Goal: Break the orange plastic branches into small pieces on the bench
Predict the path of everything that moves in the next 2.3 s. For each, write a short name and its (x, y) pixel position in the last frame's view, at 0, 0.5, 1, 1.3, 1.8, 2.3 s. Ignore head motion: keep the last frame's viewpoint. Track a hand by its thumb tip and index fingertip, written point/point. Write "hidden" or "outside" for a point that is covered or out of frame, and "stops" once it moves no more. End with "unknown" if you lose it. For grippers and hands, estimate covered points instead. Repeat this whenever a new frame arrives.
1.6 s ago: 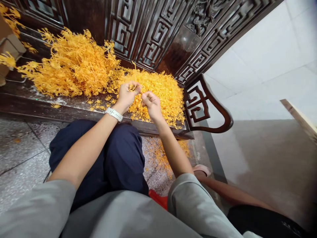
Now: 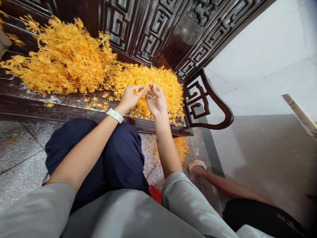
thin orange plastic branch: (142, 89) (133, 65) (127, 82) (134, 92) (142, 108) (137, 91)
left hand: (147, 88)/(145, 91) (144, 82)/(145, 89) (126, 72)/(132, 78) (136, 78)/(145, 87) (139, 107)/(130, 105) (142, 91)/(130, 95)
right hand: (152, 85)/(153, 89) (185, 99)/(187, 102) (186, 143)/(188, 144) (148, 111)/(153, 105) (146, 117)/(149, 122) (127, 159)/(129, 161)

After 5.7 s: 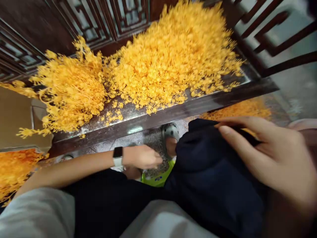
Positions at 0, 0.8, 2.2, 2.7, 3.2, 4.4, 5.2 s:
tangled bunch of orange plastic branches: hidden (50, 113) hidden hidden (71, 91) (77, 106) (79, 123)
left hand: (157, 163)/(154, 160) (107, 136)/(108, 129) (91, 112)/(72, 106) (78, 110)/(80, 109) outside/(36, 65) outside/(26, 99) (107, 131)/(91, 117)

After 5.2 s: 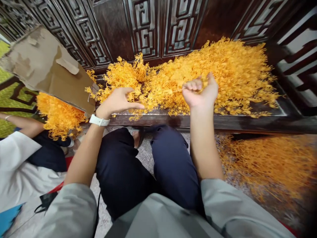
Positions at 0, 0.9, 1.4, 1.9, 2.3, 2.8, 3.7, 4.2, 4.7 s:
tangled bunch of orange plastic branches: (130, 96) (128, 98) (141, 101) (145, 96) (140, 90) (147, 87) (138, 87) hidden hidden
long orange plastic branch: hidden hidden hidden hidden (155, 127) (155, 134) (158, 125) (178, 122) (165, 114)
left hand: (144, 105)/(135, 96) (129, 79)/(129, 86) (147, 94)/(139, 96) (144, 75)/(142, 86) (138, 70)/(138, 83) unknown
right hand: (214, 65)/(202, 77) (200, 79)/(201, 80) (145, 95)/(150, 94) (153, 105)/(159, 100) (153, 103)/(155, 98) (154, 110)/(151, 93) (160, 101)/(158, 87) (197, 90)/(192, 91) (187, 92)/(193, 81)

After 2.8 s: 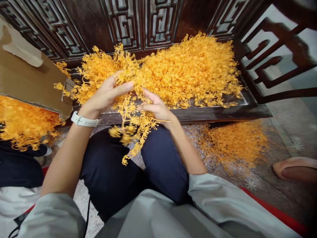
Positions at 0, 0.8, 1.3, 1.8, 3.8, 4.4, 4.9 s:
tangled bunch of orange plastic branches: (129, 83) (119, 82) hidden hidden hidden hidden hidden
long orange plastic branch: (141, 132) (144, 123) (163, 118) (149, 111) (146, 124) (138, 127) (148, 124)
right hand: (138, 108)/(134, 89) (143, 97)/(140, 82) (179, 85)/(175, 86) (169, 87)/(175, 75) (201, 26)/(205, 40) (190, 52)/(185, 78) (202, 27)/(204, 44)

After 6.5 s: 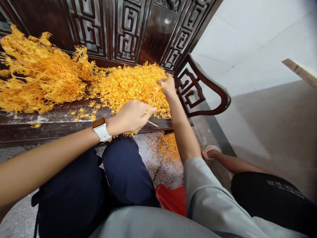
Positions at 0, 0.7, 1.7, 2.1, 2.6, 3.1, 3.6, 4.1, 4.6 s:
long orange plastic branch: (133, 127) (112, 91) (121, 86) (91, 89) (104, 77) (97, 85) (95, 74) (78, 67) (76, 63)
left hand: (154, 110)/(144, 120) (110, 65)/(108, 85) (127, 88)/(126, 93) (91, 65)/(88, 77) (110, 76)/(108, 85) (109, 73)/(107, 84) (104, 62)/(105, 75) (88, 58)/(90, 71) (91, 60)/(88, 69)
right hand: (159, 74)/(162, 76) (137, 140)/(136, 146) (135, 93)/(131, 100) (139, 114)/(139, 124) (135, 84)/(121, 88) unknown

